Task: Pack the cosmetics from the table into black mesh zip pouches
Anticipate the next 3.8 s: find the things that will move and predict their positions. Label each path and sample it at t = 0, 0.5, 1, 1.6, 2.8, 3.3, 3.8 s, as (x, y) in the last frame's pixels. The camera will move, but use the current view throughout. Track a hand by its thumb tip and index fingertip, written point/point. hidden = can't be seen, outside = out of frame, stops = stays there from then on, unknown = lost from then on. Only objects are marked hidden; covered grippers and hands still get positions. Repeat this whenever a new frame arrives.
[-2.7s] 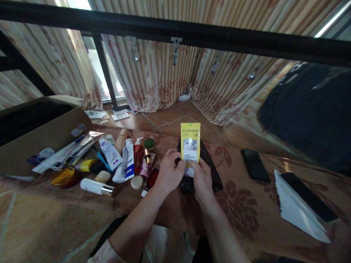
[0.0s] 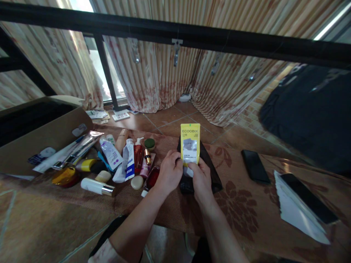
yellow sachet: (190, 147) (190, 146) (190, 146) (191, 154) hidden hidden hidden
black mesh zip pouch: (208, 164) (208, 165) (208, 165) (207, 160) (198, 166) stops
left hand: (180, 160)/(184, 164) (179, 160)/(185, 164) (179, 160)/(184, 165) (179, 162)/(187, 158) (193, 164)/(186, 146) (179, 152)/(178, 146) (179, 155)/(177, 151)
right hand: (189, 163)/(186, 160) (189, 163)/(186, 159) (189, 163)/(186, 160) (192, 162)/(188, 162) (218, 159)/(219, 155) (218, 156)/(218, 157) (203, 165)/(205, 155)

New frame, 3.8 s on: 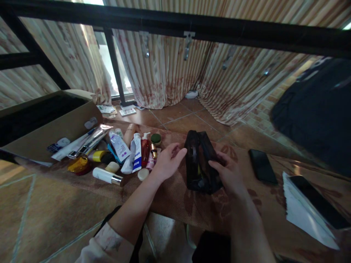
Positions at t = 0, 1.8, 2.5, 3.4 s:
black mesh zip pouch: (202, 163) (193, 160) stops
left hand: (185, 150)/(183, 146) (171, 139)/(174, 136) (153, 134)/(156, 133) (163, 135)/(164, 136)
right hand: (209, 161)/(211, 151) (189, 171)/(187, 169) (150, 191)/(155, 169) (148, 187)/(157, 164)

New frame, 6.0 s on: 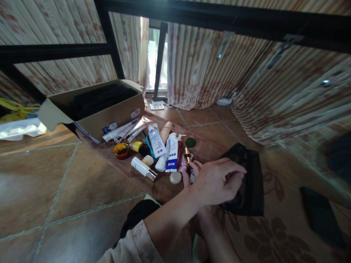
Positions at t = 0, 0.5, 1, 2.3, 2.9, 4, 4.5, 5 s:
black mesh zip pouch: (247, 183) (247, 183) (247, 183) (241, 170) (242, 180) (236, 178) stops
white bottle with silver cap: (144, 169) (142, 169) (170, 157) (240, 176) hidden hidden hidden hidden
left hand: (241, 177)/(248, 176) (214, 159)/(221, 160) (183, 143)/(189, 140) (228, 180)/(230, 168) (231, 169)/(228, 165) (197, 162)/(194, 158) (190, 161)/(192, 159) (191, 162)/(195, 160)

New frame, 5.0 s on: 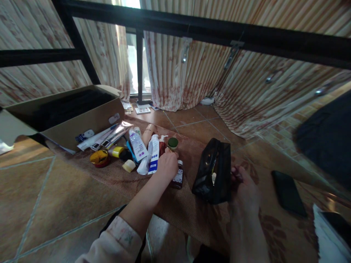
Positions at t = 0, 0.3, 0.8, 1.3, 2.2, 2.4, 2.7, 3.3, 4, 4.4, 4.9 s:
brown and gold dropper bottle: (171, 151) (172, 149) (180, 144) (205, 152) (263, 176) (262, 179) (257, 176) (260, 170) (260, 174) (264, 179) (259, 180)
left hand: (173, 162)/(178, 160) (173, 160)/(178, 158) (182, 148)/(182, 144) (205, 156)/(208, 147) (209, 154)/(210, 151) (212, 157)/(210, 153) (209, 155)/(205, 152) (207, 156)/(204, 153) (208, 156)/(205, 156) stops
right hand: (237, 167)/(236, 167) (238, 167)/(236, 167) (249, 166)/(243, 166) (218, 163)/(218, 153) (282, 172)/(262, 171) (277, 172)/(257, 172) (273, 171)/(253, 169) (262, 171)/(257, 167) (264, 172)/(258, 166) (274, 172)/(261, 167) (272, 171)/(255, 170)

